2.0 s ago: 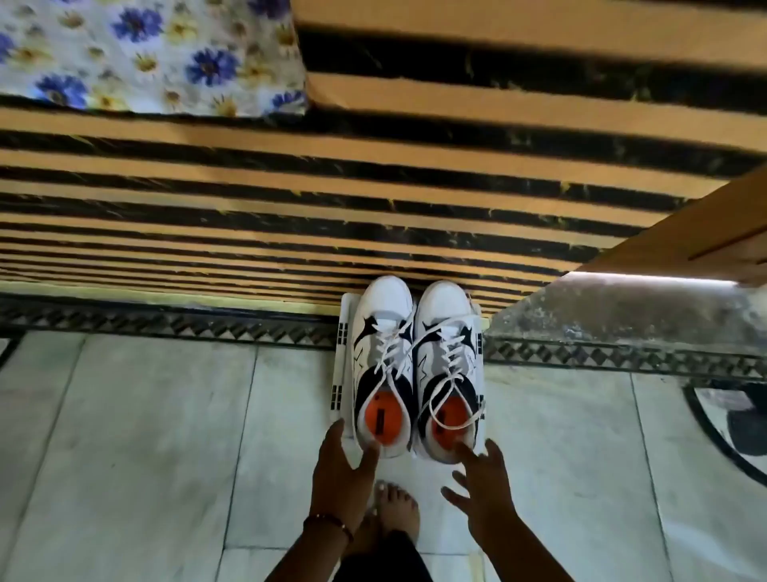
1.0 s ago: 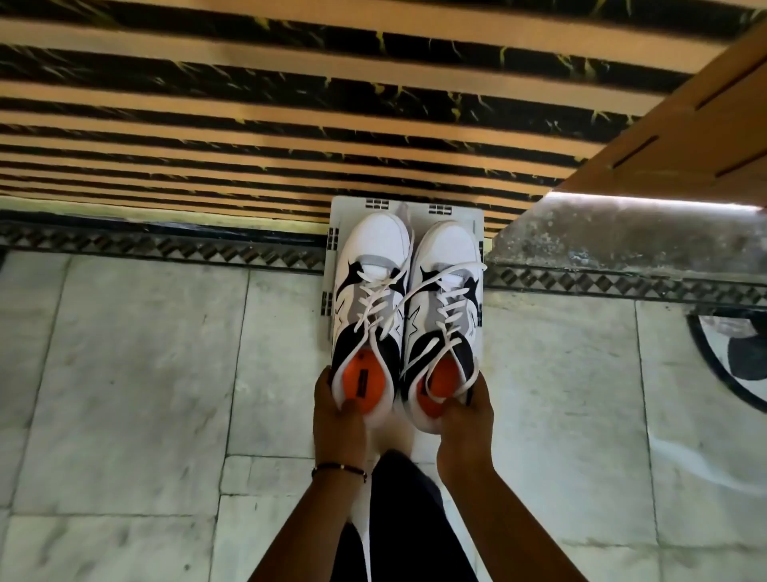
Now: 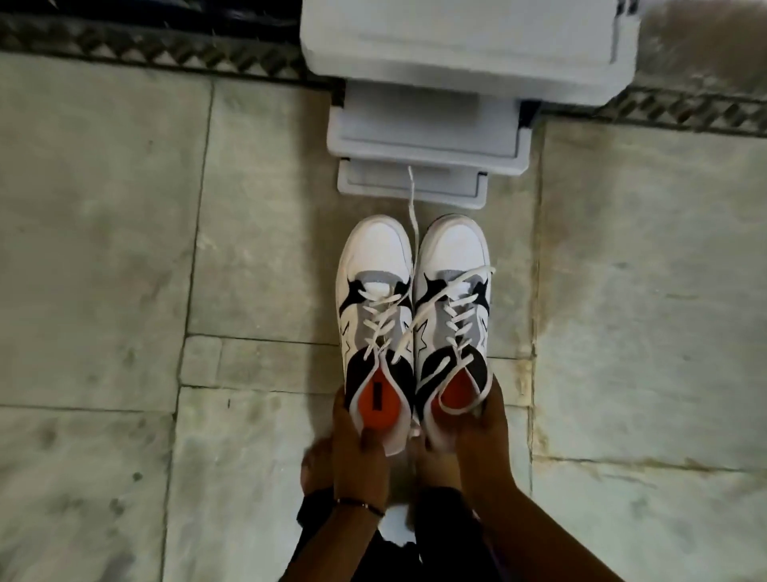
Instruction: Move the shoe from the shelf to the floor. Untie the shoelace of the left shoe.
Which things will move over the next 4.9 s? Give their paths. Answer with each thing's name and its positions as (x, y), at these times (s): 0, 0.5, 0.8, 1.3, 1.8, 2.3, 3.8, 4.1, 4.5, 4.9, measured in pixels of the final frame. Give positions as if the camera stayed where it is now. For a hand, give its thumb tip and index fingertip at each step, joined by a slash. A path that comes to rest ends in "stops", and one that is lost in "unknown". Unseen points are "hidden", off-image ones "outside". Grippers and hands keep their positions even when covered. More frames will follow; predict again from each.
white and black sneaker: (376, 332) (377, 300) (379, 307) (376, 317) stops
white and black sneaker: (453, 330) (438, 300) (437, 303) (436, 321) stops
white shoelace: (381, 319) (382, 287) (383, 291) (379, 290) (380, 305) (388, 291) (383, 279) (386, 282) (375, 287) (372, 276)
white shoelace: (457, 314) (433, 296) (435, 310) (443, 372) (444, 424) (424, 438) stops
left hand: (378, 422)/(347, 380) (393, 351)/(359, 314) (394, 355)/(361, 313) (386, 339)/(362, 318) (374, 358)/(366, 333) (378, 297)/(379, 301) (385, 276)/(390, 270) (380, 309)/(399, 290) (379, 311)/(363, 307) (365, 285)/(379, 287)
right hand: (438, 402)/(465, 365) (425, 346)/(451, 317) (431, 351)/(447, 323) (434, 338)/(435, 322) (433, 345)/(437, 337) (404, 316)/(409, 332) (376, 286)/(373, 306) (388, 285)/(382, 284) (383, 303)/(372, 295) (384, 294)/(372, 292)

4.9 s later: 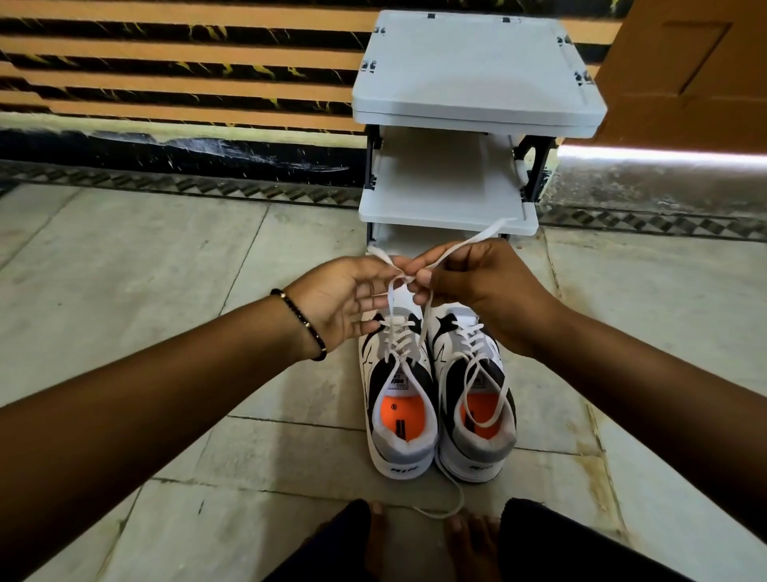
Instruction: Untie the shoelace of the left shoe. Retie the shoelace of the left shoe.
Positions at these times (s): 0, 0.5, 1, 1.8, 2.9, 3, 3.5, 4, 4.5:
white shoelace: (404, 278) (400, 307) (401, 325) (402, 333) (396, 354) (396, 355) (398, 332) stops
left hand: (398, 271)/(414, 270) (287, 275)/(301, 273) (380, 323)/(383, 318) (379, 318)/(398, 319) (336, 344)/(340, 360) (332, 342)/(340, 358) (379, 315)/(398, 325) (381, 326)/(406, 322) (393, 328)/(390, 318)
right hand: (420, 275)/(407, 272) (478, 278)/(476, 293) (413, 314)/(413, 313) (410, 327)/(410, 330) (442, 351)/(435, 354) (442, 353)/(437, 360) (414, 315)/(403, 321) (408, 328)/(392, 316) (415, 330)/(398, 320)

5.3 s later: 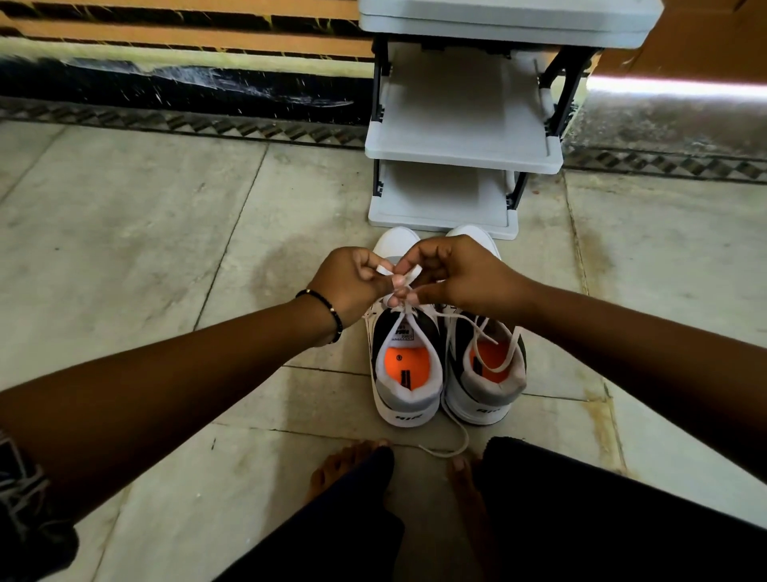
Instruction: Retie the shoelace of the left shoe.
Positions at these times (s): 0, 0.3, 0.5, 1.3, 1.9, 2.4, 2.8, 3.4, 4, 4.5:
white shoelace: (401, 282) (401, 288) (401, 288) (400, 293) (404, 295) (404, 294) (401, 290) (400, 303) (406, 308) (438, 300)
left hand: (402, 278)/(397, 273) (397, 273)/(396, 277) (400, 278)/(396, 278) (405, 285)/(403, 272) (404, 298)/(406, 271) (402, 289)/(409, 301) (390, 277)/(393, 276) (354, 286)/(353, 295) (349, 294)/(357, 311) (460, 381)/(462, 330)
right hand: (409, 303)/(397, 281) (406, 285)/(411, 288) (407, 286)/(404, 285) (415, 288)/(406, 289) (401, 291)/(410, 286) (398, 288)/(408, 280) (411, 288)/(402, 264) (447, 308)/(425, 277) (449, 323)/(435, 300) (495, 334)/(498, 340)

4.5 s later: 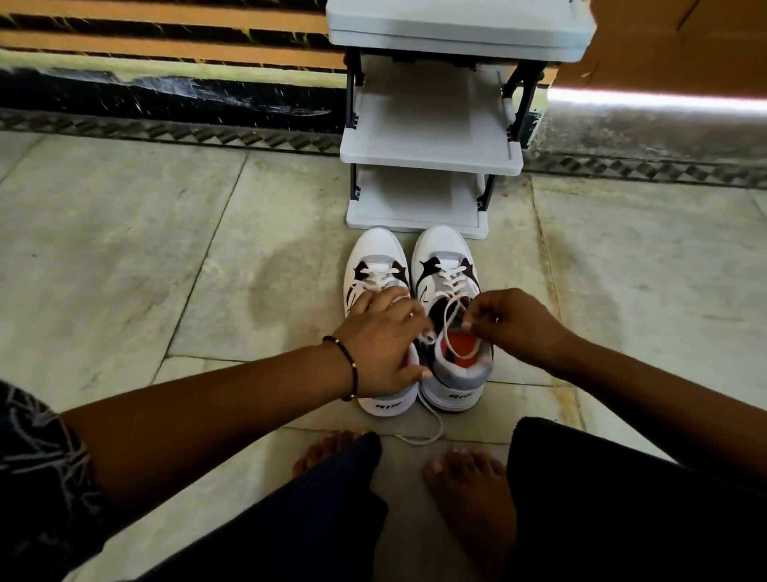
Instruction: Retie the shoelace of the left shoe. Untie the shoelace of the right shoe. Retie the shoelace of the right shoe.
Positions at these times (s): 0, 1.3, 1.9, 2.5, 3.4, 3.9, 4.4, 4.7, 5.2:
white shoelace: (453, 306) (476, 254) (477, 254) (475, 260) (492, 245) (500, 251) (505, 247) (505, 237) (502, 235)
left hand: (431, 367)/(433, 320) (441, 281)/(429, 300) (397, 224)/(403, 240) (442, 261)/(452, 268) (465, 257)/(478, 260) (477, 290)/(476, 291) (466, 253)/(474, 281) (446, 226)/(453, 245) (431, 234)/(444, 223)
right hand: (463, 323)/(466, 328) (479, 262)/(471, 279) (514, 237)/(511, 238) (470, 281)/(463, 281) (465, 247)/(477, 275) (474, 258)/(478, 270) (478, 262)/(474, 264) (482, 248)/(480, 266) (495, 244)/(494, 257)

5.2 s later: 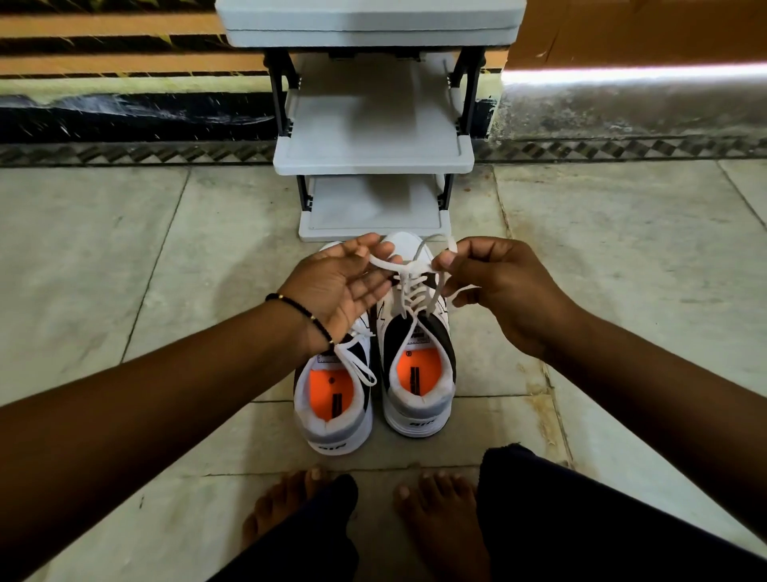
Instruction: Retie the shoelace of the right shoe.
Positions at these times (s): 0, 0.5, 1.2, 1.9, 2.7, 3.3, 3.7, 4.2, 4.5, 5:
white shoelace: (413, 269) (412, 300) (413, 304) (411, 311) (412, 315) (411, 287) (407, 281) (411, 277) (415, 286) (409, 287)
left hand: (370, 252)/(381, 240) (316, 279)/(325, 273) (376, 289)/(402, 289) (352, 302)/(377, 306) (342, 316)/(361, 319) (395, 251)/(409, 269) (404, 278)/(418, 269) (390, 279)/(410, 280) (408, 292)/(409, 282) (412, 284)/(401, 285)
right hand: (440, 257)/(439, 273) (495, 262)/(522, 252) (436, 302)/(431, 304) (458, 305)/(451, 307) (462, 311)/(456, 317) (420, 256)/(411, 259) (413, 275)/(396, 265) (418, 283)/(422, 271) (416, 289)/(417, 278) (408, 314)/(405, 294)

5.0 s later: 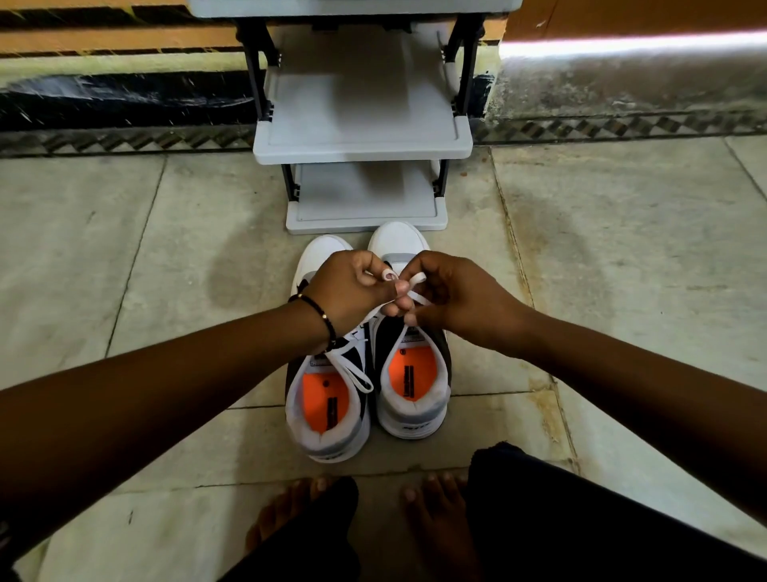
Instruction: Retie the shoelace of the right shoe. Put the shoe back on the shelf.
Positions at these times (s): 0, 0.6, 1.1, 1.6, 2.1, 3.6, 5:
white shoelace: (346, 356) (346, 356) (346, 356) (346, 356) (346, 356) (346, 356) (297, 334)
white shoelace: (405, 287) (408, 289) (402, 293) (406, 298) (404, 294) (406, 311) (408, 308)
left hand: (409, 283)/(397, 285) (407, 286)/(398, 286) (400, 276)/(408, 281) (407, 299)/(395, 277) (397, 279)/(412, 272) (333, 298)/(326, 294) (327, 373)/(323, 332)
right hand: (404, 315)/(401, 294) (409, 289)/(395, 288) (417, 284)/(403, 282) (413, 301)/(404, 295) (410, 296)/(422, 292) (466, 320)/(479, 330) (418, 368)/(426, 310)

